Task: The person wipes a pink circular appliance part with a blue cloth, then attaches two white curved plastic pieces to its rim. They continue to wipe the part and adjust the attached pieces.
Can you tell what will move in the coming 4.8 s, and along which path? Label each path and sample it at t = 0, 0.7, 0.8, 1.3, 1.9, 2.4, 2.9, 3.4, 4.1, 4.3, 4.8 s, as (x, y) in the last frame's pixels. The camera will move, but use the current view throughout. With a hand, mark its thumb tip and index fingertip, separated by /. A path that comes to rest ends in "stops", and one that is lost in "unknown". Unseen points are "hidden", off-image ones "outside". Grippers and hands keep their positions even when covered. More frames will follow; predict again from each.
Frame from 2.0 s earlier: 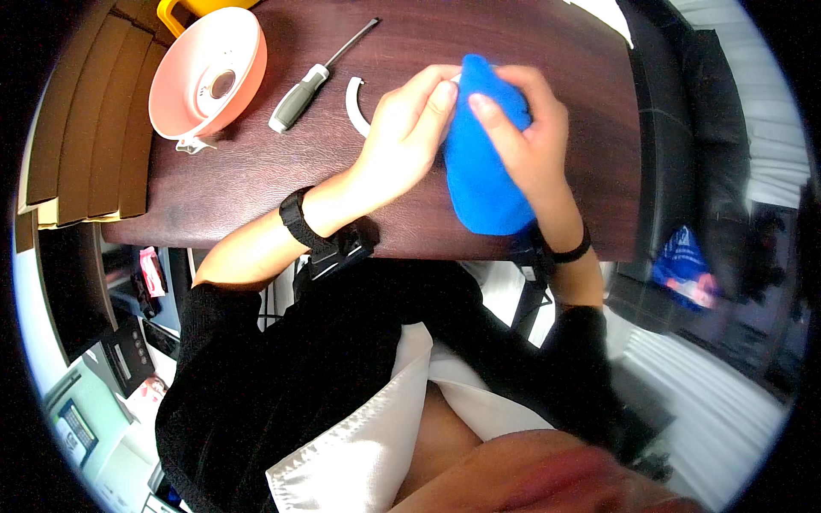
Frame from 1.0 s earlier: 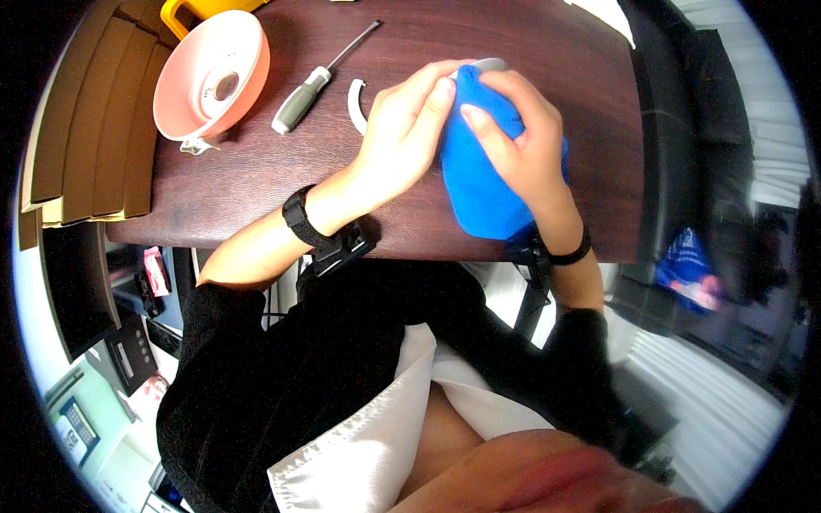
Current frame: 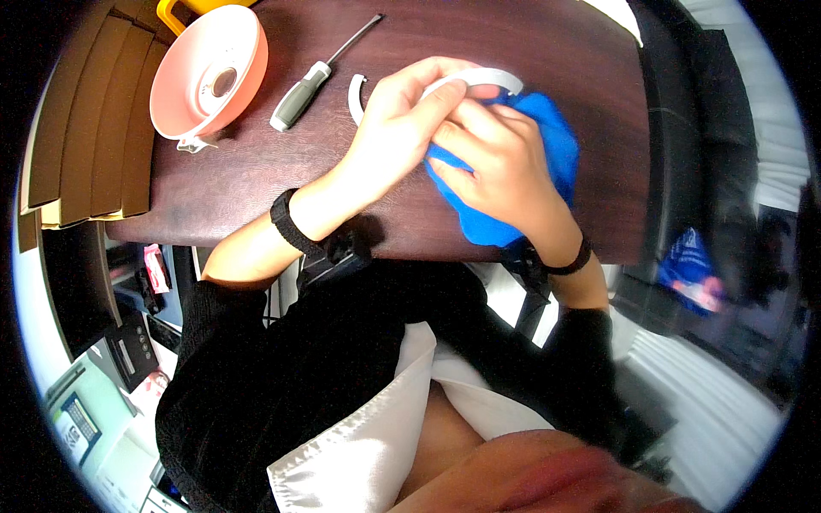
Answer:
blue cloth: (526, 167) (490, 180) (494, 173) (486, 165) (537, 153) (539, 158) (559, 151) (525, 163) (502, 189) (507, 176) (508, 178)
white curved plastic piece: (459, 78) (414, 66) (430, 64) (443, 90) (464, 109) (459, 108) (465, 115) (452, 93) (462, 100) (470, 110) (479, 124)
left hand: (459, 84)/(486, 74) (391, 32)/(434, 22) (420, 52)/(452, 53) (455, 91)/(473, 74) (471, 107)/(492, 99) (469, 103)/(487, 102) (468, 108)/(482, 107) (463, 110)/(458, 90) (452, 112)/(490, 99) (450, 120)/(489, 103) (465, 131)/(494, 115)
right hand: (433, 156)/(429, 132) (463, 125)/(471, 94) (484, 108)/(499, 81) (478, 111)/(491, 82) (540, 85)/(554, 62) (533, 91)/(547, 66) (562, 78)/(576, 57) (517, 98)/(537, 73) (488, 115)/(499, 75) (508, 89)/(527, 63) (496, 94)/(512, 66)

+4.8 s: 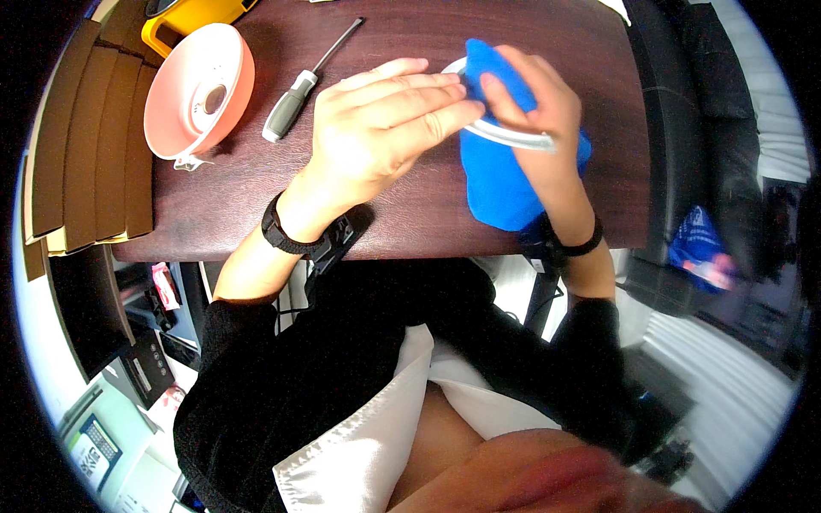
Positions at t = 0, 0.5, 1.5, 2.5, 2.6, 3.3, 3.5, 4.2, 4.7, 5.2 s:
blue cloth: (500, 164) (500, 164) (480, 178) (517, 203) (522, 197) (475, 178) (476, 174) (499, 153) (507, 163) (534, 141)
white curved plastic piece: (462, 113) (462, 112) (464, 114) (497, 100) (492, 86) (495, 82) (480, 58) (421, 108) (424, 108) (432, 116)
left hand: (449, 122)/(475, 102) (447, 123)/(473, 105) (458, 141)/(491, 122) (440, 109)/(484, 81) (440, 106)/(485, 74) (429, 109)/(478, 69) (430, 88)/(460, 45) (421, 72)/(447, 71) (423, 79)/(444, 77) (424, 85)/(445, 80)
right hand: (480, 82)/(493, 52) (484, 80)/(496, 51) (474, 109)/(466, 67) (527, 95)/(480, 108) (539, 84)/(505, 118) (480, 105)/(465, 94) (474, 101)/(472, 82) (475, 95)/(478, 65) (458, 111)/(454, 73) (474, 95)/(469, 59)

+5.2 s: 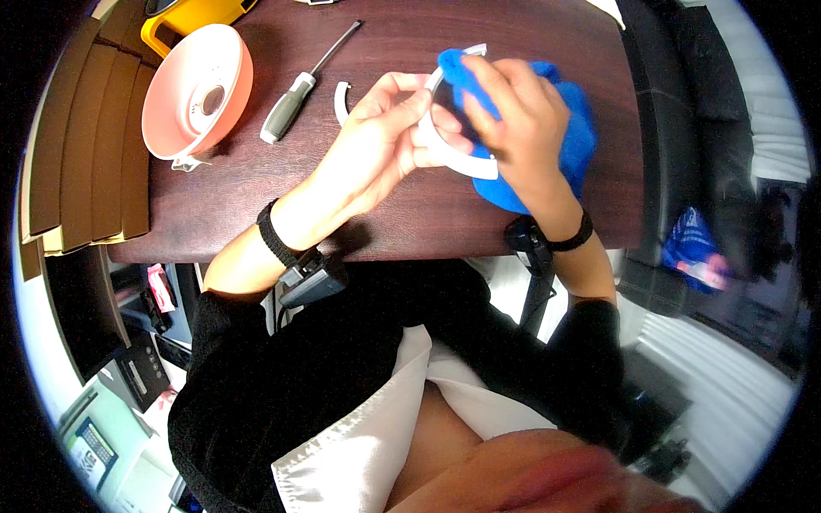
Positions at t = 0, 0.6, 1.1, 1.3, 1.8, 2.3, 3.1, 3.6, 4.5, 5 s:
blue cloth: (526, 141) (524, 129) (508, 143) (503, 164) (480, 160) (449, 194) (474, 231) (505, 195) (483, 188) (515, 206)
white curved plastic piece: (426, 118) (436, 119) (437, 121) (431, 120) (424, 102) (410, 78) (433, 106) (399, 87) (428, 111) (439, 115)
left hand: (419, 87)/(439, 82) (429, 92)/(449, 85) (431, 88)/(450, 60) (431, 85)/(454, 59) (425, 75)/(451, 64) (404, 64)/(433, 71) (438, 81)/(459, 99) (397, 54)/(415, 70) (435, 77)/(441, 99) (440, 89)/(450, 99)
right hand: (468, 97)/(463, 62) (485, 82)/(490, 51) (466, 93)/(467, 66) (459, 106)/(456, 78) (459, 107)/(459, 73) (417, 151)/(403, 118) (453, 215)/(410, 185) (505, 136)/(473, 102) (450, 144)/(436, 114) (499, 202)/(467, 182)

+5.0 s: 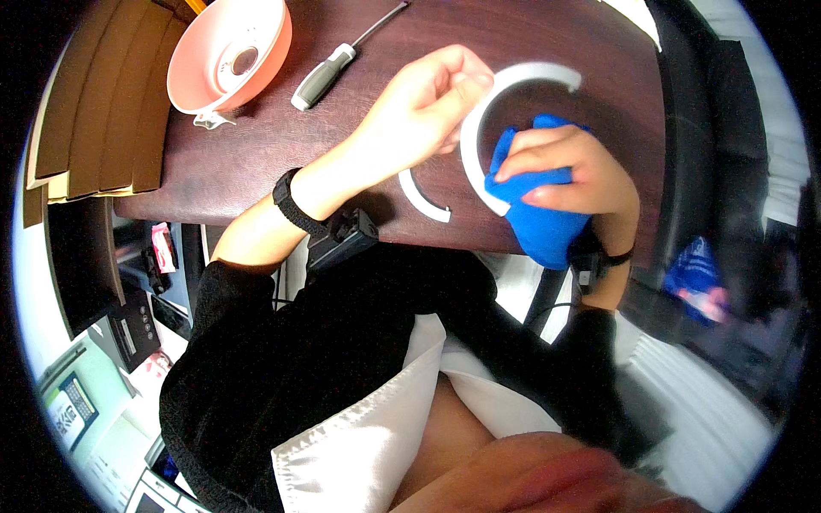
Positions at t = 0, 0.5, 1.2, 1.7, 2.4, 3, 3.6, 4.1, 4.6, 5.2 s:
blue cloth: (541, 208) (571, 143) (581, 145) (578, 143) (554, 158) (551, 162) (526, 140) (516, 140) (509, 148) (505, 148)
white curved plastic piece: (480, 105) (401, 47) (433, 21) (458, 44) (515, 89) (477, 111) (456, 76) (457, 71) (449, 48) (455, 62)
left hand: (485, 79)/(492, 91) outside/(383, 10) (422, 13)/(434, 22) (465, 53)/(463, 44) (488, 108)/(520, 88) (451, 11)/(464, 9) (397, 1)/(355, 65) (432, 38)/(392, 99) (466, 88)/(422, 126) (463, 101)/(411, 133)
right hand: (526, 201)/(497, 176) (569, 80)/(571, 56) (567, 79)/(578, 53) (566, 79)/(580, 53) (565, 74)/(549, 75) (549, 86)/(531, 87) (514, 65)/(533, 44) (491, 60)/(505, 36) (467, 75)/(464, 47) (475, 69)/(476, 43)

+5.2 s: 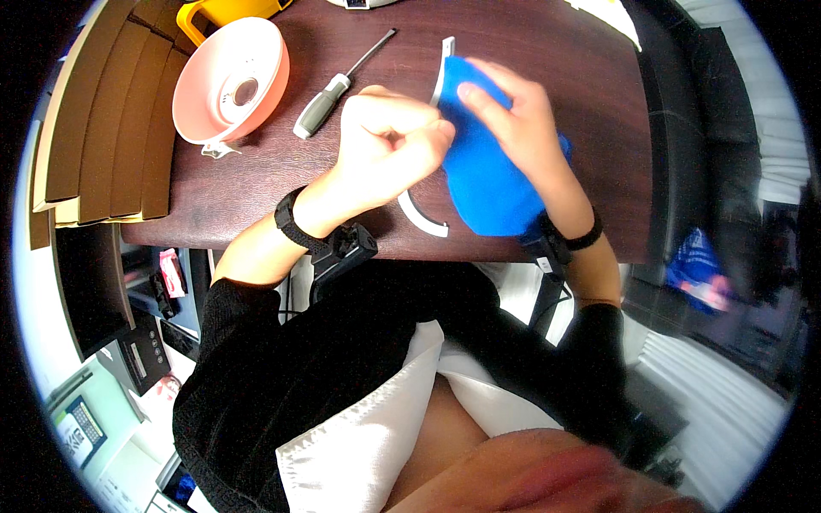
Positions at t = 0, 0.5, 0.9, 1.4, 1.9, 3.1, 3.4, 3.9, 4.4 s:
blue cloth: (490, 164) (490, 160) (505, 158) (505, 169) (503, 162) (509, 196) (499, 167) (497, 170) (495, 184)
white curved plastic piece: (437, 90) (444, 103) (456, 115) (446, 159) (438, 90) (455, 120) (449, 118) (451, 132) (441, 113)
left hand: (447, 126)/(403, 158) (392, 85)/(370, 136) (430, 72)/(441, 96) (461, 139)/(468, 141) (450, 93)/(457, 62) (470, 103)/(483, 59) (463, 102)/(481, 63) (465, 120)/(487, 82) (455, 99)/(478, 67)
right hand: (457, 92)/(457, 67) (485, 88)/(470, 66) (517, 77)/(487, 70) (488, 104)/(477, 73) (504, 84)/(508, 54) (458, 119)/(457, 94) (497, 89)/(501, 67) (492, 92)/(491, 70) (472, 107)/(470, 84)

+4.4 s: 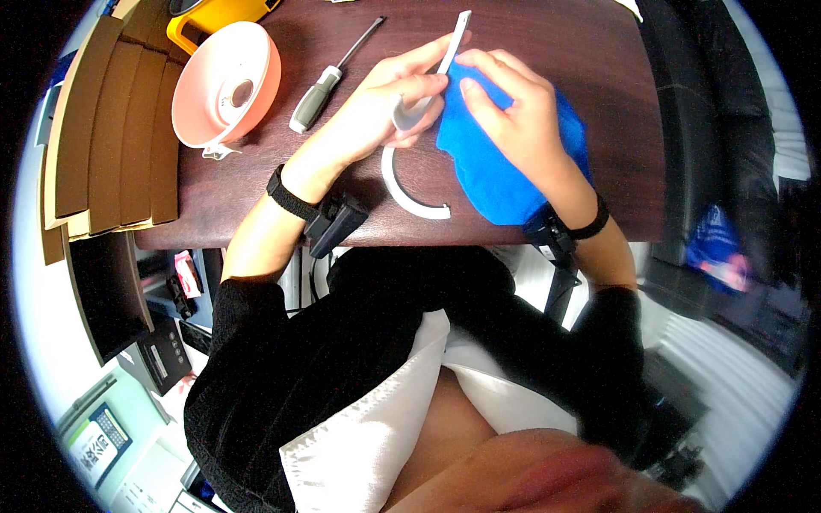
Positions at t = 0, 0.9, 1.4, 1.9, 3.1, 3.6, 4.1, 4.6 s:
blue cloth: (494, 160) (497, 171) (489, 161) (488, 161) (471, 186) (471, 193) (466, 200) (568, 112)
white curved plastic piece: (432, 92) (418, 90) (424, 95) (433, 101) (428, 86) (410, 72) (406, 67) (394, 71)
left hand: (443, 76)/(467, 42) (441, 57)/(468, 53) (436, 55)/(469, 51) (436, 54)/(461, 38) (420, 50)/(435, 37) (404, 44)/(408, 28) (402, 42)/(404, 26) (385, 22)/(377, 5)
right hand: (463, 83)/(459, 59) (450, 99)/(448, 73) (452, 90)/(468, 59) (451, 89)/(458, 68) (426, 135)/(428, 117) (433, 133)/(433, 115) (449, 146)/(438, 128) (567, 10)/outside

